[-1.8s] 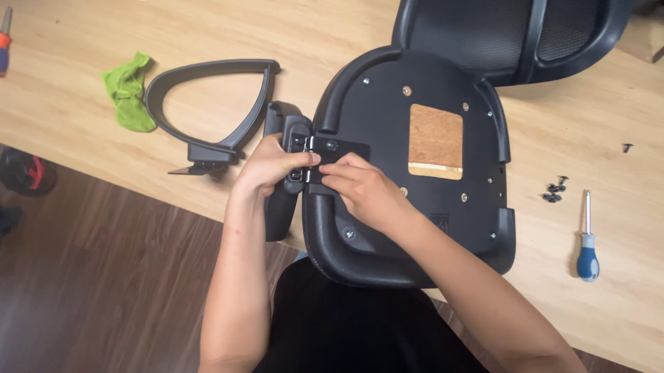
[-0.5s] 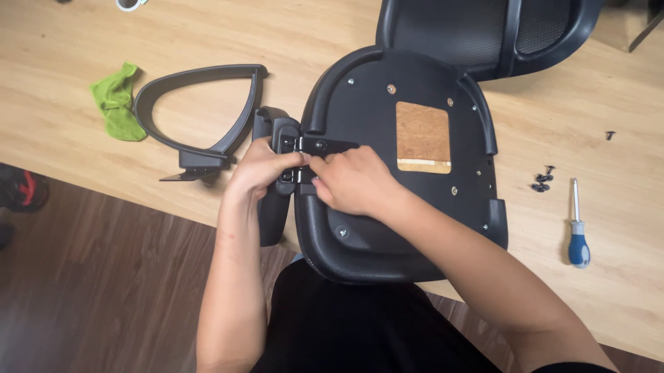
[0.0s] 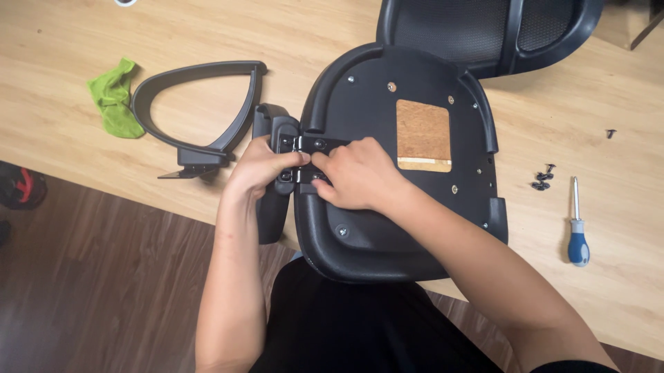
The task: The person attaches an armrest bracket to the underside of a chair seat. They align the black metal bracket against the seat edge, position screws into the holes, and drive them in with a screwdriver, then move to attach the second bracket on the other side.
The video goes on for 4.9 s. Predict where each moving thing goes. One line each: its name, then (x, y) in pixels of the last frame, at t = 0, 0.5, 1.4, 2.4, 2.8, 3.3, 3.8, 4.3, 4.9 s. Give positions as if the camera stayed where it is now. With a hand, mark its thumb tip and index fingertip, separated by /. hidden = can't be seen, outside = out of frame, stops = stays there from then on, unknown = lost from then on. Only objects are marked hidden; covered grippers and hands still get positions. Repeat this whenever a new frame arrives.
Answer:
black screw: hidden hidden hidden hidden hidden hidden hidden (546, 187) (367, 164)
right hand: (311, 181)/(330, 172) (312, 176)/(327, 173) (380, 158)/(383, 134) (353, 188)/(360, 149) (354, 191)/(361, 152) (364, 189)/(370, 152) (552, 172)/(557, 168) (547, 189)/(550, 189) (369, 169)/(368, 159)

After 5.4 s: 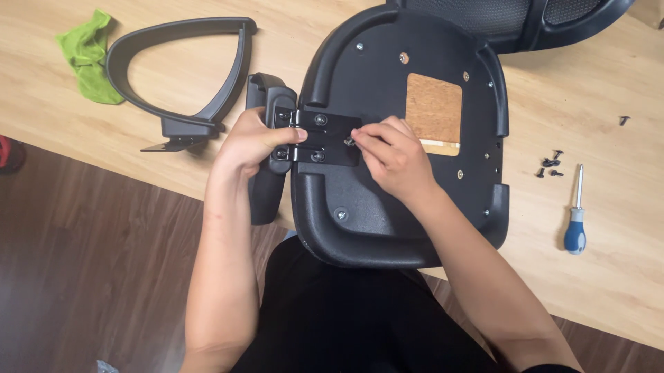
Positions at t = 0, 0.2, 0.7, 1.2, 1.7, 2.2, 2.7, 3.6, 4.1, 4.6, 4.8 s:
right hand: (359, 144)/(355, 135) (355, 148)/(348, 131) (339, 147)/(363, 142) (340, 146)/(351, 137) (346, 139)/(357, 134) (341, 145)/(356, 141) (339, 137)/(354, 132) (332, 137)/(357, 129) (334, 139)/(361, 131) (354, 143)/(349, 133) (355, 146)/(349, 135)

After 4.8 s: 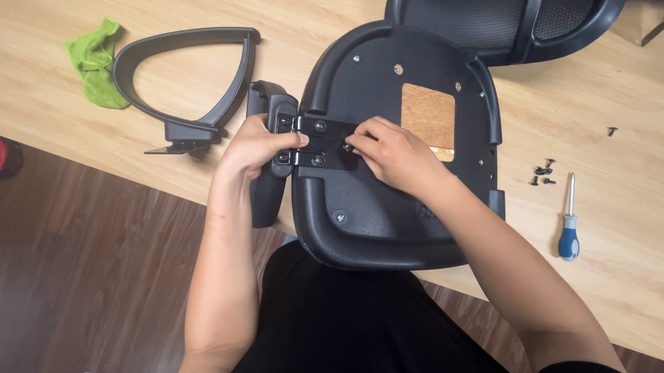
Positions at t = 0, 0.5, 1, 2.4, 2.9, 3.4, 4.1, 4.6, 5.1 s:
blue-handled screwdriver: (570, 222) (570, 222) (570, 222) (570, 222) (570, 222) (602, 209) (593, 146) (458, 115) (371, 138)
black screw: (348, 147) (347, 150) hidden hidden (359, 140) stops
right hand: (356, 154)/(350, 143) (350, 151)/(350, 148) (334, 153)/(362, 151) (352, 143)/(374, 138) (413, 122)/(427, 130) (585, 210)/(600, 199) (575, 169)/(596, 160) (459, 104)/(494, 50) (402, 125)/(394, 78)

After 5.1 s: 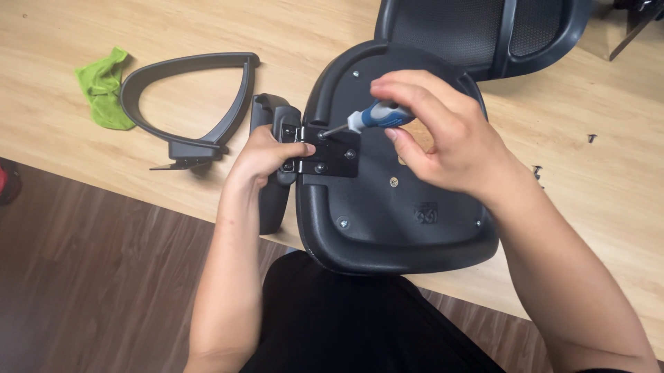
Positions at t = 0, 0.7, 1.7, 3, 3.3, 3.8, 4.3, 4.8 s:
blue-handled screwdriver: (363, 119) (338, 116) (352, 120) (359, 111) (370, 107) (386, 127) (382, 148) (385, 127)
left hand: (311, 150)/(303, 141) (312, 150)/(304, 140) (316, 147)/(306, 133) (313, 144)/(305, 131) (312, 145)/(306, 135) (312, 142)/(306, 131) (313, 141)/(306, 131) (305, 124)/(310, 130)
right hand: (391, 130)/(381, 87) (351, 123)/(357, 80) (365, 113)/(355, 67) (345, 114)/(348, 74) (357, 114)/(366, 62) (340, 131)/(340, 80) (335, 116)/(343, 77) (353, 85)/(404, 52)

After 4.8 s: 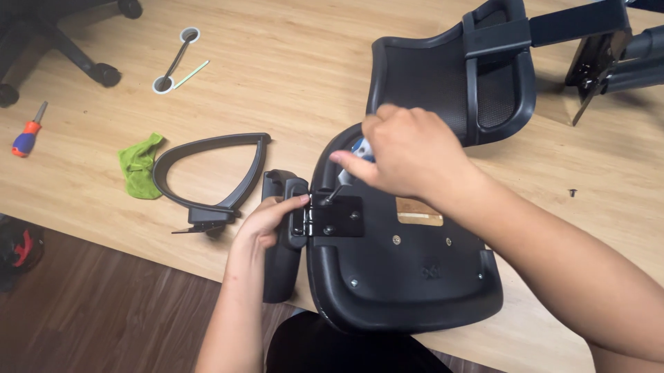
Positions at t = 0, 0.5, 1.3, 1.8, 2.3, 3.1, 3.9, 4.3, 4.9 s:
blue-handled screwdriver: (350, 172) (354, 170) (351, 167) (347, 171) (342, 175) (340, 170) (339, 175) (337, 172) (337, 168)
right hand: (340, 161)/(376, 138) (363, 174)/(367, 146) (353, 180)/(358, 145) (341, 177)/(352, 138) (334, 180)/(341, 148) (334, 178)/(334, 139) (331, 185)/(332, 152) (327, 174)/(344, 142) (336, 177)/(337, 154)

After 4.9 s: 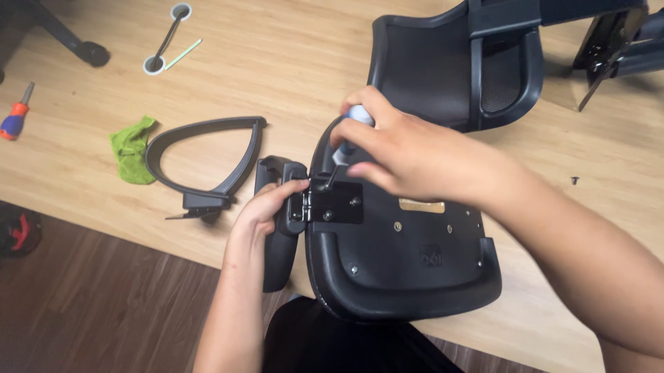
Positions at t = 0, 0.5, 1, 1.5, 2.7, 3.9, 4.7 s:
blue-handled screwdriver: (343, 153) (347, 152) (357, 159) (354, 181) (339, 182) (333, 195) (329, 199)
right hand: (343, 163)/(344, 138) (340, 170)/(359, 132) (360, 163)/(371, 135) (360, 186)/(364, 161) (332, 192)/(331, 149) (327, 210)/(319, 172) (334, 213)/(311, 163)

